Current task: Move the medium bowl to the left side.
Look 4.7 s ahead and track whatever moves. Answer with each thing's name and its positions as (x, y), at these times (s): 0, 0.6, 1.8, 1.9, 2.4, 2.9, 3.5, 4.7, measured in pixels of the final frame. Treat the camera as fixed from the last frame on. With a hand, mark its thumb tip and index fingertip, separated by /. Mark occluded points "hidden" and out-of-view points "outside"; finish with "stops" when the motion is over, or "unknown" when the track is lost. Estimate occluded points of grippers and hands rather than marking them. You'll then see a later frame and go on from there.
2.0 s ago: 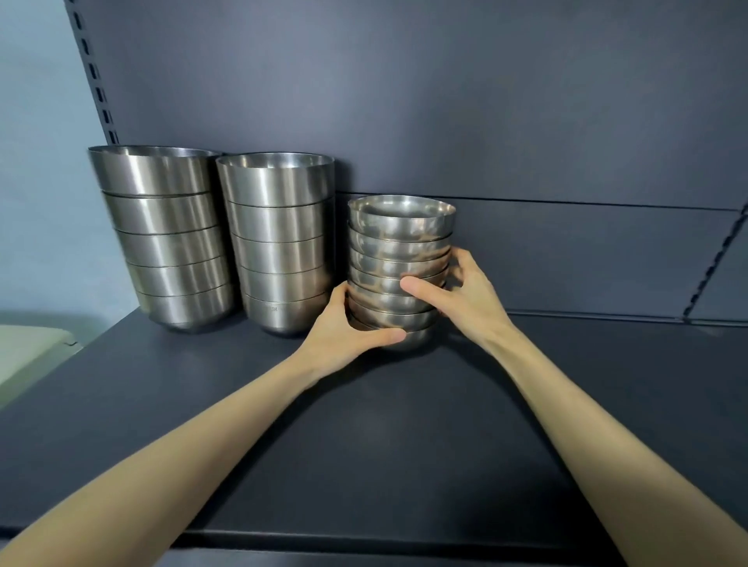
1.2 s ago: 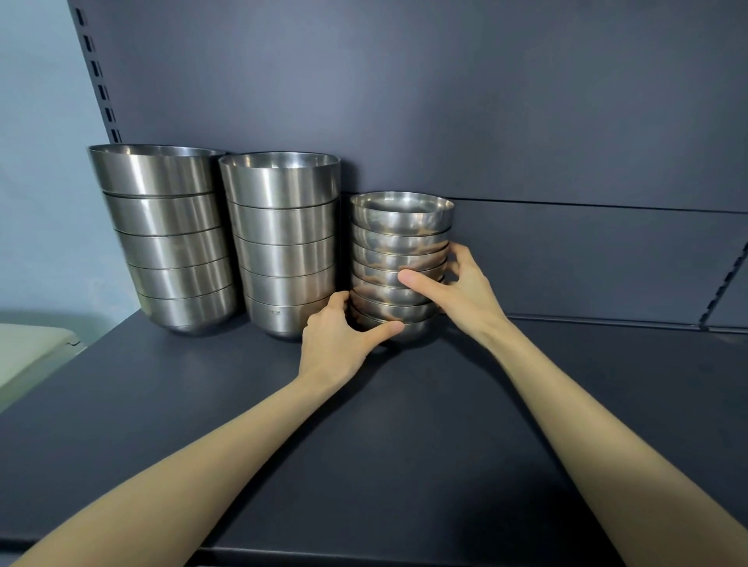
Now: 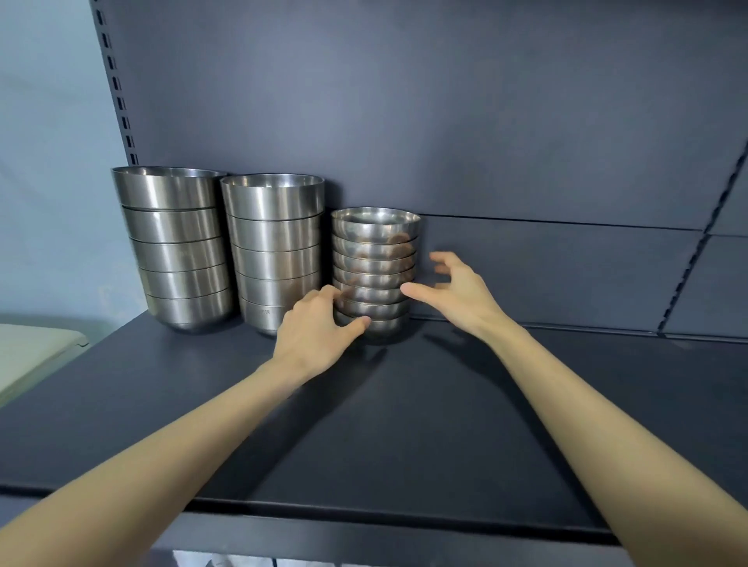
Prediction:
left hand: (370, 317)/(343, 297) (556, 316)/(544, 213) outside outside outside outside outside outside
right hand: (403, 285)/(429, 251) outside outside outside outside outside outside outside

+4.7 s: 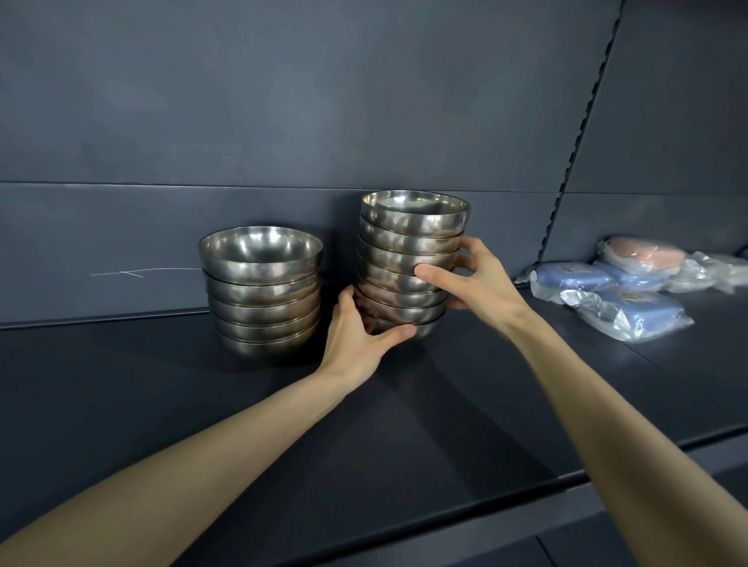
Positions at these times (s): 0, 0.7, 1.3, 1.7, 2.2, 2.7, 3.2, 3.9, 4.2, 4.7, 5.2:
stack of seven medium steel bowls: (408, 264) (417, 280) (416, 280) (419, 280) (418, 298) (179, 493) hidden hidden hidden hidden hidden
left hand: (413, 325)/(356, 278) (422, 351)/(369, 296) (432, 357)/(366, 287) (424, 355)/(373, 290) (419, 405)/(361, 319) outside/(134, 476) unknown
right hand: (415, 269)/(439, 238) (428, 287)/(454, 248) (426, 297)/(448, 258) (430, 297)/(449, 260) (428, 324)/(463, 273) outside/(323, 400) unknown

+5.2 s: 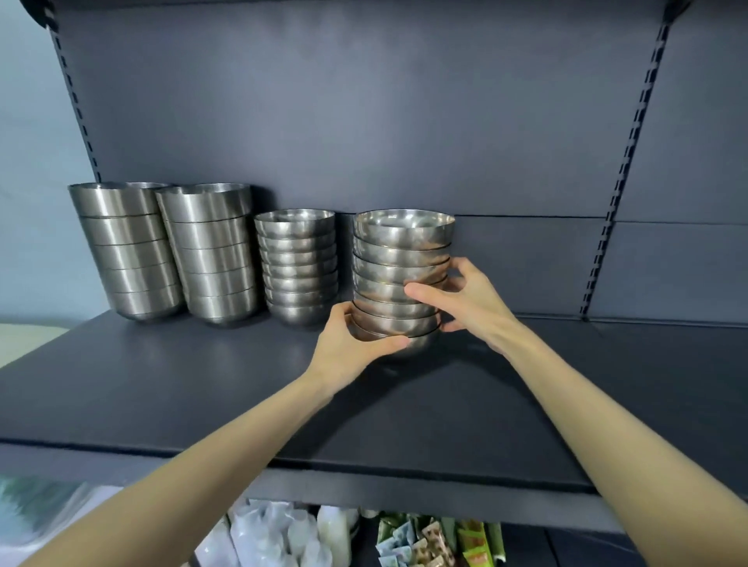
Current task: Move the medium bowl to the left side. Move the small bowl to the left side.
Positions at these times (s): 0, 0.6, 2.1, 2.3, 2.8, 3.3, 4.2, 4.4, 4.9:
stack of seven medium steel bowls: (400, 281) (388, 273) (385, 269) stops
left hand: (408, 341)/(365, 302) (391, 321)/(359, 292) (382, 317)/(346, 287) (370, 322)/(350, 297) (453, 256)/(444, 209) outside outside outside outside
right hand: (404, 286)/(428, 262) (386, 273)/(411, 254) (384, 269)/(411, 249) (397, 274)/(428, 246) (548, 247)/(571, 196) outside outside outside outside

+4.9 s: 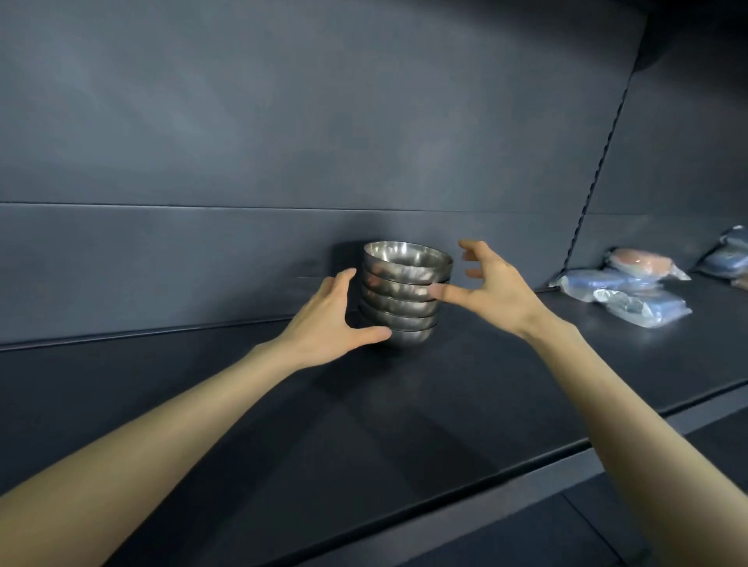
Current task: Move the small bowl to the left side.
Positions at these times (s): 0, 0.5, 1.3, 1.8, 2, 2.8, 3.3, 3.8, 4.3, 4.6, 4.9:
short stack of five small steel bowls: (402, 292) (397, 292) (387, 293) (248, 324) (10, 423) hidden hidden outside outside outside outside
left hand: (394, 331)/(355, 262) (427, 334)/(361, 285) (417, 337)/(364, 296) (284, 419)/(200, 341) outside unknown
right hand: (427, 287)/(457, 240) (427, 299)/(430, 253) (426, 298)/(419, 265) (276, 348)/(294, 282) outside/(51, 370) unknown

